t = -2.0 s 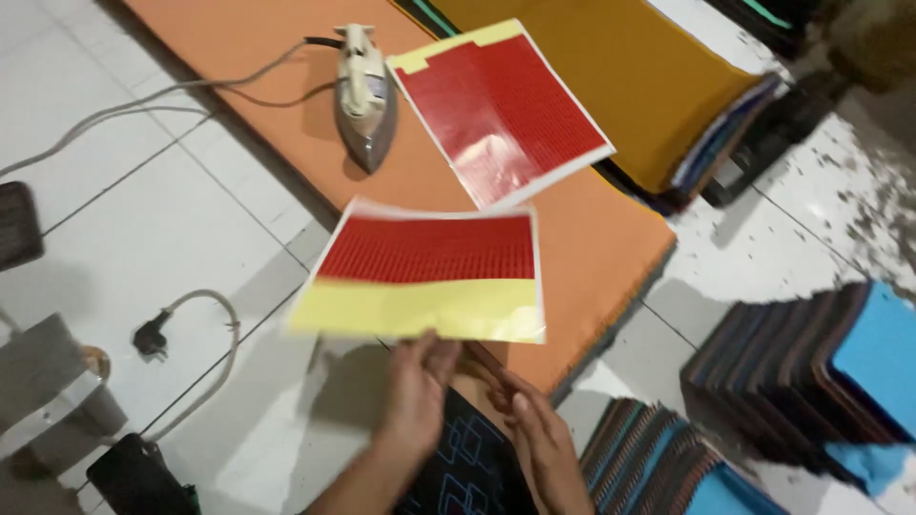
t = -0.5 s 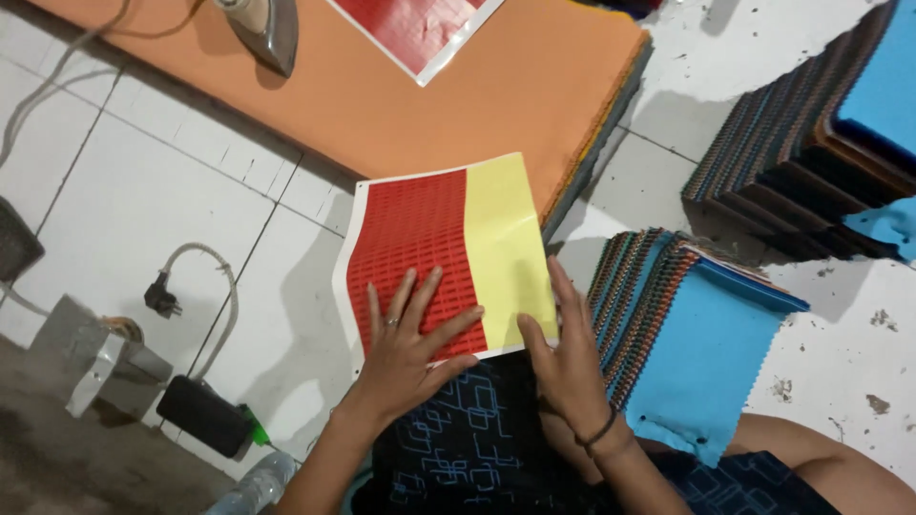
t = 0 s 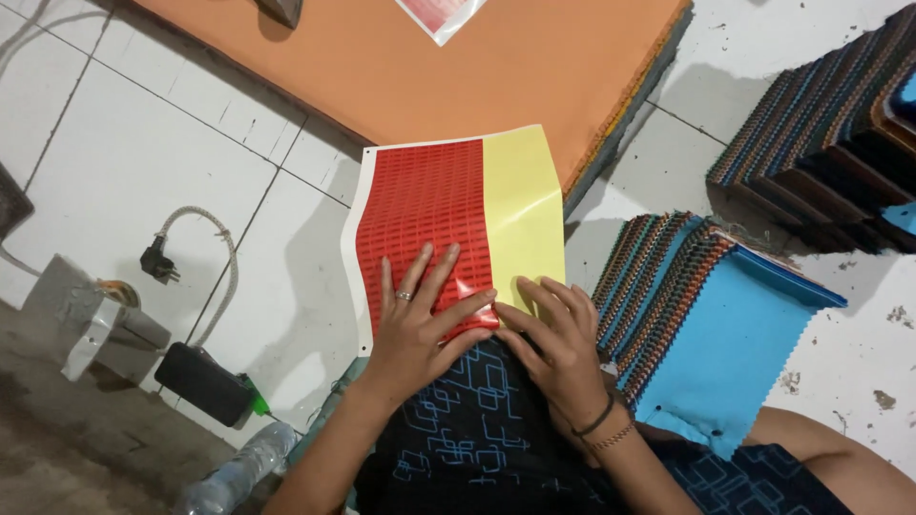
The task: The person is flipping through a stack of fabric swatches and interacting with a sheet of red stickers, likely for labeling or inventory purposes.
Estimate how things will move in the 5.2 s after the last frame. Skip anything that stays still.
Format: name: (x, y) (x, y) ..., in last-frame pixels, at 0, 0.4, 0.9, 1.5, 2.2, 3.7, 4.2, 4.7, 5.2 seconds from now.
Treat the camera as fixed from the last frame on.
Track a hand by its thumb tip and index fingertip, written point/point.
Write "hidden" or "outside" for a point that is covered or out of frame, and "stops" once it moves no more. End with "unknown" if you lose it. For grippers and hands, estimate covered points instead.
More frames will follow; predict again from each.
red sticker sheet with wide yellow backing strip: (455, 236) (453, 234) (458, 236) (459, 238) (461, 240) (445, 241) (415, 238) stops
short stack of fabric swatches: (701, 329) (701, 329) (701, 329) (701, 329) (701, 329) (701, 329) (701, 329) (761, 337) (756, 335)
bunch of small red stickers: hidden hidden hidden (492, 311) hidden (460, 283) (763, 323) (787, 303) (773, 300)
left hand: (487, 333)/(494, 289) (491, 334)/(497, 296) (485, 330)/(491, 284) (489, 333)/(493, 287) (485, 329)/(487, 273) (480, 322)/(472, 287) (691, 303)/(711, 271) (792, 235)/(792, 223) (794, 225)/(786, 223)
right hand: (502, 333)/(501, 307) (497, 332)/(496, 315) (504, 348)/(503, 342) (497, 332)/(498, 313) (504, 327)/(527, 282) (501, 317)/(468, 293) (828, 297)/(772, 295) (820, 255)/(787, 267) (795, 255)/(777, 261)

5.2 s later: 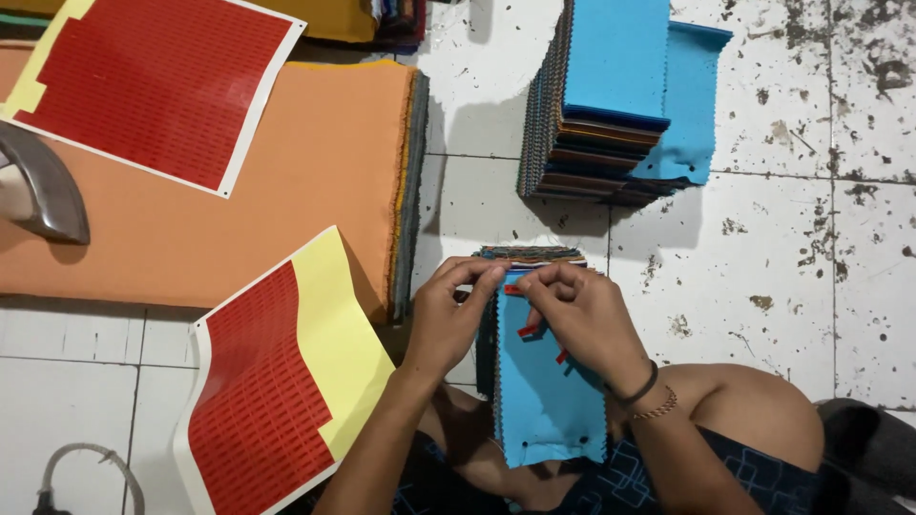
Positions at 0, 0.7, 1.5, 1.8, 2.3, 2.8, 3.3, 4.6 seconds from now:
bunch of small red stickers: (531, 329) (533, 345) (573, 358) (550, 338) (549, 342) (541, 343) (556, 358) (532, 339)
left hand: (500, 268)/(504, 262) (507, 284)/(505, 261) (512, 326)/(518, 321) (521, 313)/(515, 303) (501, 291)/(504, 275) (508, 283)/(499, 270) (510, 296)/(507, 282) (514, 310)/(502, 278)
right hand: (524, 285)/(523, 291) (522, 288)/(528, 290) (572, 303)/(571, 281) (540, 290)/(545, 268) (533, 290)/(545, 277) (525, 292)/(541, 281) (533, 301)/(555, 284) (522, 284)/(530, 244)

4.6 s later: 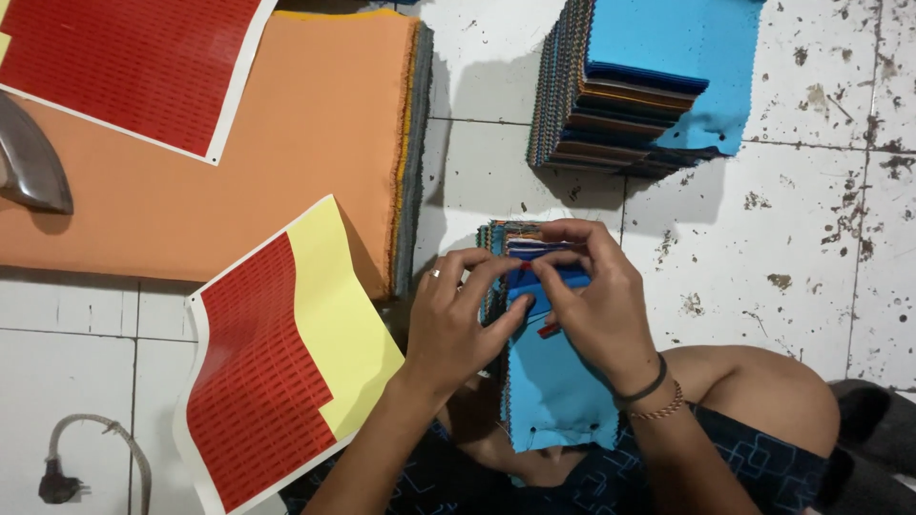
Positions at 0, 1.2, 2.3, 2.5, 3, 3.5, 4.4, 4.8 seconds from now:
bunch of small red stickers: (548, 329) (559, 298) (530, 264) hidden hidden hidden hidden hidden
left hand: (528, 297)/(517, 263) (545, 339)/(530, 321) (535, 308)/(520, 262) (533, 305)/(520, 267) (535, 274)/(528, 251) (514, 264)/(533, 262) (513, 506)/(517, 465) (305, 450)/(266, 390)
right hand: (538, 269)/(549, 226) (573, 296)/(594, 244) (542, 264)/(545, 228) (533, 262)/(531, 232) (553, 273)/(570, 241) (629, 296)/(612, 255) (576, 310)/(570, 287) (340, 420)/(323, 395)

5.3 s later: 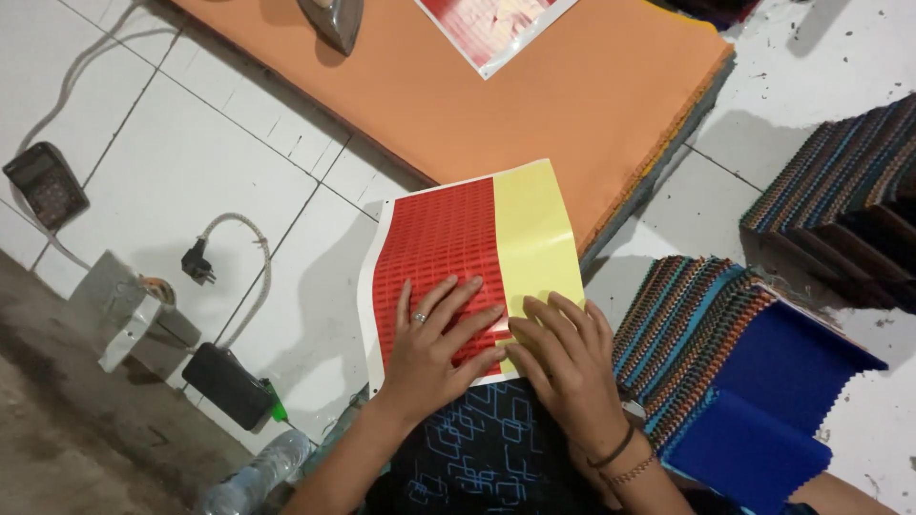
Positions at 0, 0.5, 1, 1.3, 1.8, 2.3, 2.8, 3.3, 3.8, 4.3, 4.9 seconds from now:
bunch of small red stickers: hidden hidden (514, 346) (516, 330) (504, 326) (504, 355) (506, 319) (497, 325) (523, 285) (483, 291) (466, 306)
left hand: (502, 352)/(502, 306) (501, 342)/(499, 308) (509, 379)/(494, 316) (513, 361)/(499, 315) (507, 356)/(500, 322) (504, 379)/(496, 306) (505, 361)/(501, 310) (500, 350)/(502, 308) (502, 347)/(494, 290) (495, 340)/(496, 289) (493, 336)/(489, 308)
right hand: (512, 349)/(513, 321) (504, 341)/(507, 324) (522, 365)/(524, 346) (528, 364)/(522, 331) (512, 360)/(512, 328) (510, 390)/(514, 358) (508, 373)/(514, 323) (514, 368)/(504, 331) (517, 345)/(527, 295) (496, 347)/(487, 297) (501, 345)/(472, 314)

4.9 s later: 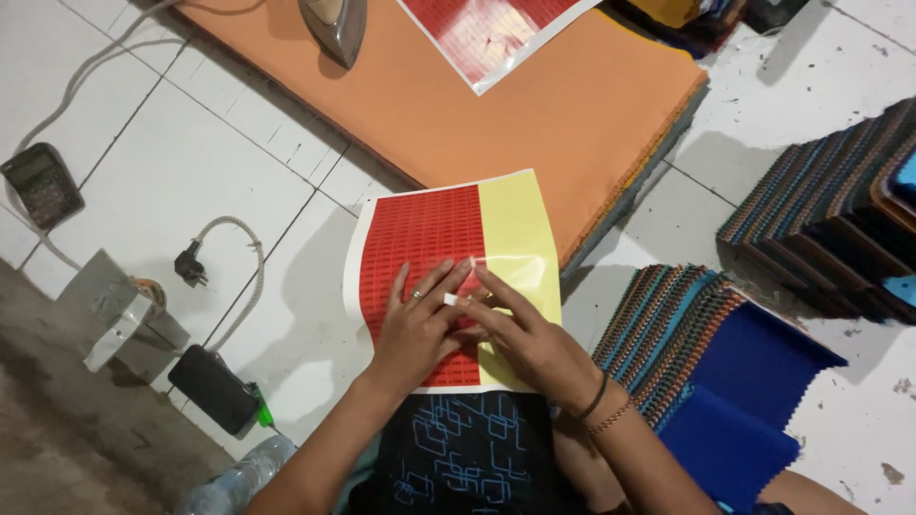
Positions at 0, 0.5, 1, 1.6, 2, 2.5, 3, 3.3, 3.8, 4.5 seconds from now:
short stack of fabric swatches: (711, 379) (711, 379) (738, 388) (734, 384) (742, 389) (744, 388) (742, 392) (742, 391) (741, 390) (753, 389)
bunch of small red stickers: (454, 298) (729, 365) (773, 343) (765, 338) (777, 357) (820, 364) (785, 317) (787, 312) (796, 341) (811, 389)
left hand: (479, 332)/(476, 304) (567, 359)/(570, 317) (784, 299)/(788, 287) (780, 297)/(775, 282) (783, 305)/(791, 280) (769, 330)/(784, 330) (777, 338)/(801, 304) (777, 340)/(799, 299) (777, 310)/(790, 283) (791, 353)/(779, 342)
right hand: (487, 336)/(459, 303) (757, 369)/(748, 353) (797, 318)/(788, 316) (794, 312)/(781, 312) (798, 318)/(788, 321) (861, 338)/(853, 322) (805, 322)/(819, 307) (805, 322)/(823, 305) (795, 318)/(824, 301) (832, 342)/(876, 304)

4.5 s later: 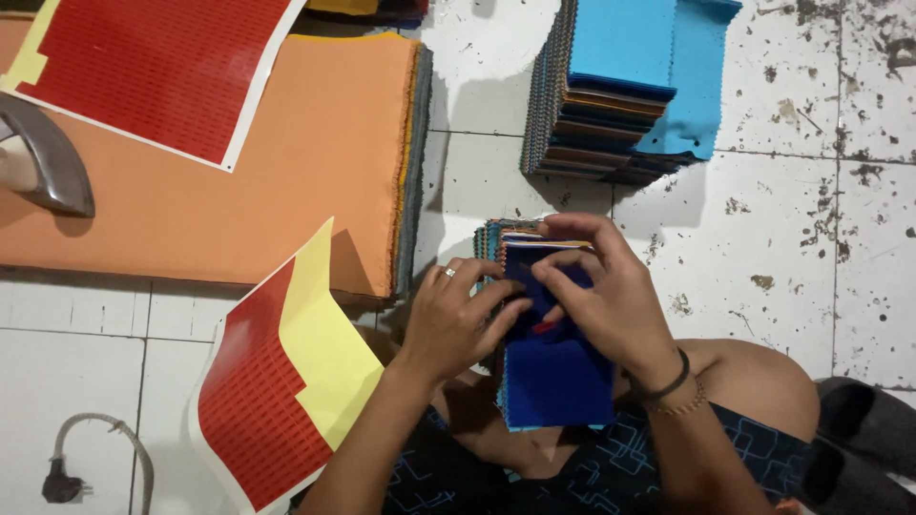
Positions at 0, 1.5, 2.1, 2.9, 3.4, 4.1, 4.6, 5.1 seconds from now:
short stack of fabric swatches: (551, 325) (554, 324) (551, 325) (553, 324) (557, 339) (559, 348) (553, 334) (542, 333)
bunch of small red stickers: (542, 326) (569, 338) (521, 262) hidden hidden hidden hidden hidden
left hand: (525, 297)/(516, 290) (521, 268)/(517, 258) (522, 287)/(509, 285) (518, 288)/(509, 257) (524, 280)/(519, 255) (550, 319)/(541, 268) (541, 459)/(536, 429) (516, 342)/(481, 287)
right hand: (538, 274)/(554, 221) (541, 266)/(551, 220) (531, 261)/(537, 219) (524, 249)/(514, 237) (539, 271)/(542, 253) (597, 313)/(576, 266) (624, 332)/(610, 298) (578, 326)/(599, 284)

